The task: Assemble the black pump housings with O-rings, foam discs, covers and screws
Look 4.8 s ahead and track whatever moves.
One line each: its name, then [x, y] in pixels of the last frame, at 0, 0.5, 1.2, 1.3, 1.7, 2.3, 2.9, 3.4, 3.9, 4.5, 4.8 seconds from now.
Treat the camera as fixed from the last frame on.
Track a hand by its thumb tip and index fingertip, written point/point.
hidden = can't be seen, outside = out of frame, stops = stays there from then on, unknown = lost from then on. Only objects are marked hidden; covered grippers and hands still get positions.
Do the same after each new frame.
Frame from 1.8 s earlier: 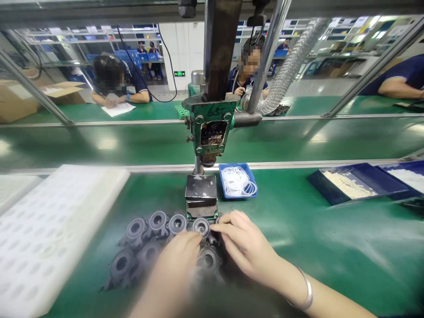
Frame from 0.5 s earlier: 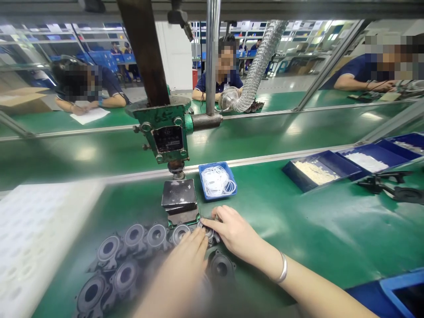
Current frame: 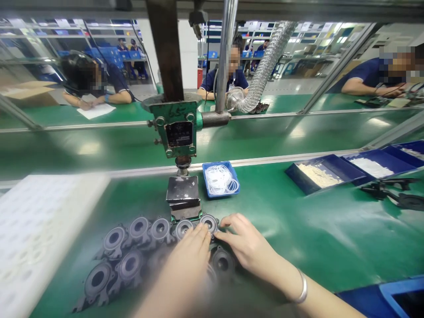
white O-ring: hidden [160, 274] [80, 310] [78, 294] [94, 278] [96, 275] stops
white O-ring: hidden hidden hidden hidden hidden hidden hidden [121, 271] [130, 260] stops
bunch of white O-rings: hidden [151, 297] outside outside hidden hidden hidden hidden hidden hidden hidden
left hand: [205, 251]/[211, 234] [160, 280]/[168, 270] outside/[87, 310] outside/[74, 314] outside/[77, 306] outside/[95, 289] [85, 314]/[94, 288] [82, 314]/[97, 281] [121, 299]/[131, 271] [124, 298]/[134, 270] [109, 299]/[122, 272]
right hand: [231, 236]/[215, 231] [149, 283]/[165, 281] [46, 312]/[79, 300] [65, 286]/[85, 283] [93, 267]/[103, 267] [110, 264]/[88, 266] [92, 284]/[88, 273] [119, 260]/[130, 260] [130, 252]/[126, 248] [146, 277]/[138, 271] [122, 298]/[117, 283]

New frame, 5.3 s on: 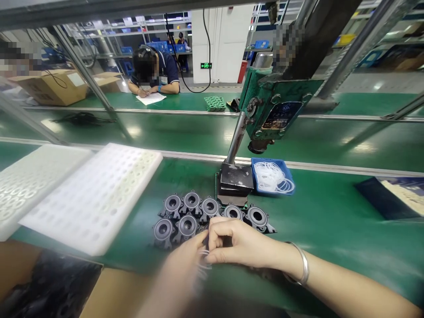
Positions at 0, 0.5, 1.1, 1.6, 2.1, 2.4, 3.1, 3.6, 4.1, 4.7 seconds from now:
white O-ring: [205, 254] [211, 234] stops
bunch of white O-rings: [201, 269] [194, 273] hidden hidden hidden hidden [219, 275] hidden hidden hidden
left hand: [198, 254]/[210, 233] [190, 258]/[199, 242] [210, 263]/[215, 247] [212, 264]/[231, 255] unknown
right hand: [206, 262]/[216, 256] [215, 224]/[221, 229] [224, 232]/[214, 226] [227, 260]/[232, 257] [227, 263]/[233, 258] [250, 253]/[239, 242] [254, 243]/[258, 251] [255, 242]/[244, 235] [267, 265]/[254, 255] [261, 269]/[252, 253]

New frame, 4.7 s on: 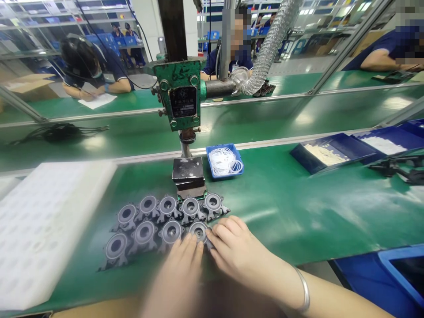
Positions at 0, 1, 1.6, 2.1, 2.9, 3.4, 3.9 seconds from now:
white O-ring: hidden [228, 240] [228, 233] [226, 230] stops
left hand: [197, 266]/[202, 246] [211, 248]/[217, 231] [228, 262]/[231, 246] [225, 260]/[230, 244] [223, 258]/[229, 241] [196, 231]/[191, 244] [237, 157]/[238, 154]
right hand: [212, 249]/[206, 237] [235, 233]/[240, 238] [237, 227]/[241, 231] [243, 233]/[230, 221] [245, 253]/[232, 231] [239, 251]/[228, 211] [253, 199]/[248, 191]

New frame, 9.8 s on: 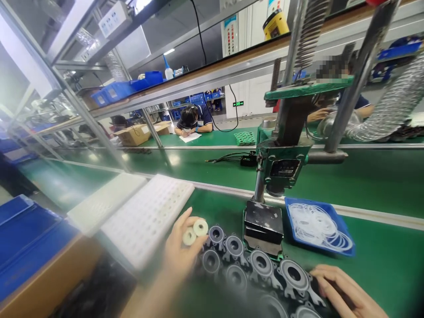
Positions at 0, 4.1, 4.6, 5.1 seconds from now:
cream disc-topped rotor: [189, 238] [188, 257] stops
cream disc-topped rotor: hidden [159, 211] [170, 214] [190, 223]
left hand: [203, 232]/[190, 209] [160, 211]/[159, 208] [171, 220]/[165, 207] [191, 222]/[188, 210]

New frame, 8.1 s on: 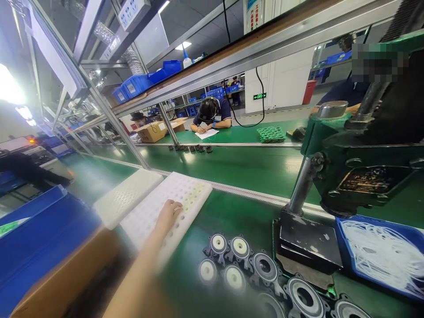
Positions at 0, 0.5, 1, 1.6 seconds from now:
cream disc-topped rotor: hidden [184, 215] [221, 245] [243, 246]
cream disc-topped rotor: hidden [177, 221] [209, 257] [233, 271]
left hand: [182, 208]/[182, 206] [187, 216]/[184, 213] [227, 250]/[215, 226] [232, 240]/[241, 236]

